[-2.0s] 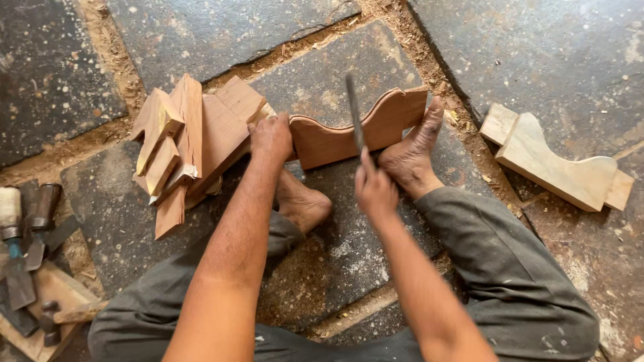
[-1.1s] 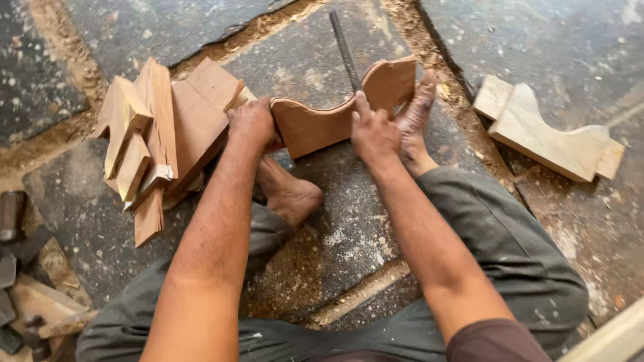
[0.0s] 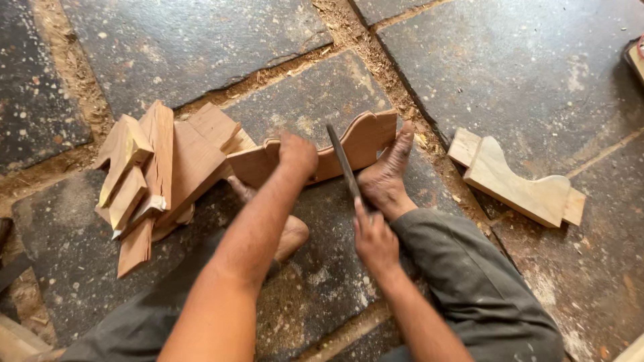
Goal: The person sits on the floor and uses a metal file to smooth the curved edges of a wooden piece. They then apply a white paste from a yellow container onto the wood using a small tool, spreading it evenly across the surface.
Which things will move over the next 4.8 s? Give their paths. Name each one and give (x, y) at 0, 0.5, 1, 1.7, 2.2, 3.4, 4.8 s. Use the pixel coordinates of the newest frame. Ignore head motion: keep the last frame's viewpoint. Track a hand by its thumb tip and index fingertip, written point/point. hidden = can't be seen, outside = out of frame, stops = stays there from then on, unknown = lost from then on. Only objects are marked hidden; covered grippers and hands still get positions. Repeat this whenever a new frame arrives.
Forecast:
metal file: (343, 163) (338, 163) (341, 181) (354, 111) (382, 118) (342, 183) (402, 195)
reddish curved wooden piece: (324, 160) (318, 163) (316, 163) (321, 159) (320, 173) (315, 169) (326, 177)
left hand: (314, 165)/(304, 154) (311, 179)/(306, 157) (310, 182)/(307, 157) (313, 182)/(306, 156) (312, 162)/(309, 157) (310, 169)/(307, 156) (315, 206)/(322, 158)
right hand: (357, 225)/(361, 203) (365, 203)/(361, 181) (350, 233)/(355, 211) (349, 182)/(359, 160) (373, 173)/(379, 157) (358, 228)/(360, 206) (409, 275)/(416, 246)

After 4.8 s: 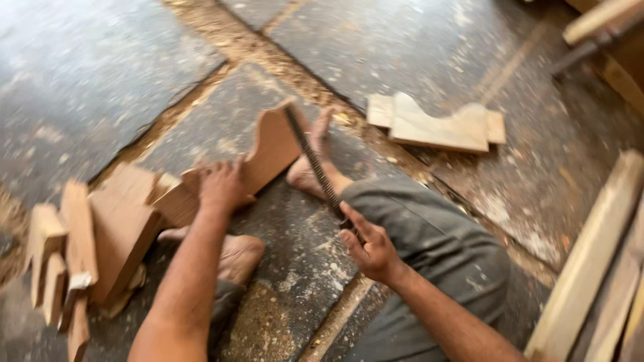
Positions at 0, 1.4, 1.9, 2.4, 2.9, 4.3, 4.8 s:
metal file: (313, 161) (433, 96) (184, 185) (217, 202) (320, 164) (210, 177) (210, 177)
reddish curved wooden piece: (245, 171) (387, 116) stops
curved wooden piece with yellow edge: (46, 251) (46, 251) (95, 244) (99, 224) (234, 155) (250, 161) (255, 165)
left hand: (253, 200)/(240, 153) (279, 126)/(271, 103) (48, 234)/outside (92, 186)/(42, 186) (236, 172)/(233, 141) (216, 194)/(186, 171) (213, 186)/(181, 158)
right hand: (344, 230)/(344, 202) (418, 120)/(429, 104) (234, 234)/(222, 207) (247, 256)/(245, 223) (317, 239)/(325, 202) (257, 228)/(251, 204) (237, 210)/(227, 184)

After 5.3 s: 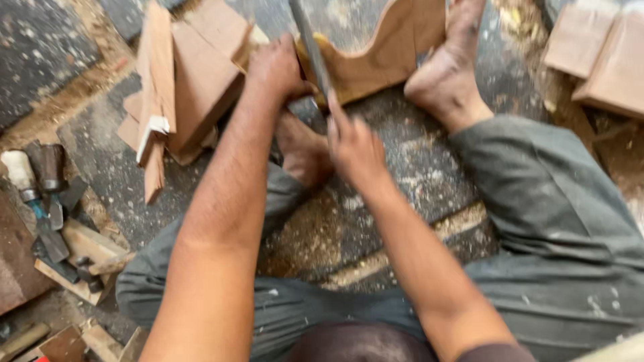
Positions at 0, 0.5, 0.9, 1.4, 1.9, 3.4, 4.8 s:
metal file: (311, 48) (344, 22) (324, 26) (343, 32) (346, 121) (370, 98) (370, 106)
curved wooden piece with yellow edge: (357, 70) (368, 63) (357, 72) (360, 90) (357, 110) (352, 76) (346, 88)
left hand: (313, 95)/(285, 53) (317, 101)/(288, 52) (314, 101)/(289, 56) (314, 114)/(289, 65) (311, 116)/(293, 51) (331, 84)/(324, 72) (339, 75)/(335, 65)
right hand: (332, 127)/(332, 96) (346, 112)/(348, 86) (339, 108)/(340, 82) (345, 120)/(351, 90) (354, 161)/(360, 131) (400, 163)/(395, 136) (389, 154)/(388, 129)

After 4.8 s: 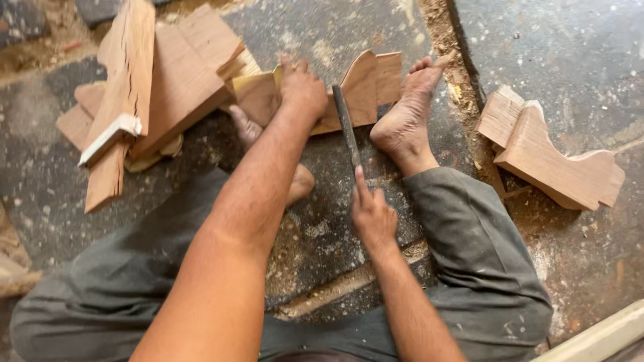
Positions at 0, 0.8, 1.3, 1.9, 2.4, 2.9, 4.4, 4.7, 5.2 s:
metal file: (347, 128) (364, 97) (366, 85) (350, 100) (319, 139) (341, 135) (329, 116) (326, 94) (325, 38)
curved wooden piece with yellow edge: (324, 106) (319, 125) (324, 104) (329, 111) (336, 121) (342, 123) (344, 111) (341, 101) (341, 91)
left hand: (319, 92)/(316, 82) (314, 97)/(313, 82) (315, 94)/(313, 85) (319, 110)/(322, 87) (301, 126)/(284, 88) (300, 124)/(281, 86) (299, 116)/(285, 78) (297, 109)/(280, 73) (296, 104)/(279, 70)
right hand: (356, 177)/(360, 153) (369, 151)/(371, 127) (369, 144)/(374, 121) (356, 177)/(360, 155) (330, 203)/(333, 178) (350, 200)/(354, 172) (334, 196)/(338, 170) (329, 157)/(331, 130) (329, 130)/(331, 103)

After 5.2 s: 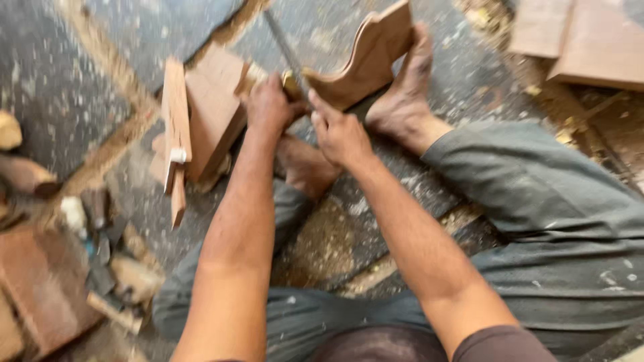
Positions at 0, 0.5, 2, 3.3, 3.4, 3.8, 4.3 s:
metal file: (287, 53) (322, 60) (336, 114) (350, 97) (350, 111) (342, 73) (341, 101)
curved wooden piece with yellow edge: (342, 83) (345, 86) (339, 95) (353, 91) (349, 91) (339, 95) (339, 107)
left hand: (305, 113)/(280, 90) (308, 119)/(280, 90) (305, 119)/(277, 93) (318, 118)/(289, 90) (312, 117)/(285, 88) (307, 121)/(278, 90) (305, 123)/(277, 88)
right hand: (322, 130)/(319, 104) (336, 126)/(336, 102) (351, 190)/(358, 156) (356, 164)/(362, 139) (361, 172)/(365, 149) (349, 151)/(352, 131) (336, 145)/(340, 117)

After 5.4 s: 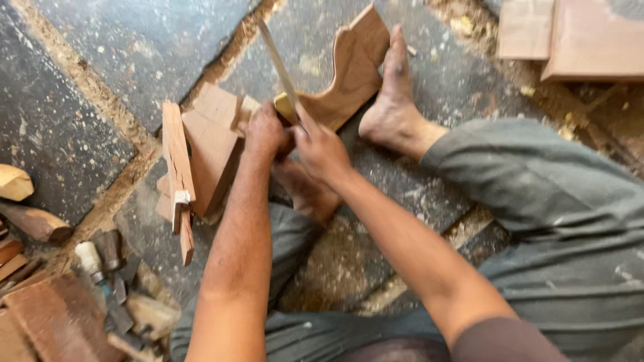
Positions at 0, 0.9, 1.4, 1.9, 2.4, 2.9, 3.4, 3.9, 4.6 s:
metal file: (280, 68) (342, 122) (323, 108) (340, 99) (307, 141) (329, 91) (329, 129) (317, 87) (330, 93)
curved wooden piece with yellow edge: (334, 98) (337, 98) (328, 89) (325, 111) (333, 116) (338, 117) (336, 109) (330, 108) (335, 112)
left hand: (296, 123)/(272, 101) (303, 133)/(276, 111) (301, 132)/(272, 113) (293, 145)/(265, 111) (299, 135)/(277, 113) (312, 139)/(289, 117) (295, 116)/(291, 104) (302, 110)/(296, 102) (311, 117)/(298, 104)
right hand: (306, 134)/(306, 105) (362, 173)/(356, 148) (340, 163)/(334, 138) (376, 181)/(380, 148) (330, 178)/(326, 151) (353, 165)/(351, 141) (349, 180)/(349, 150) (350, 154)/(344, 126) (359, 149)/(353, 124)

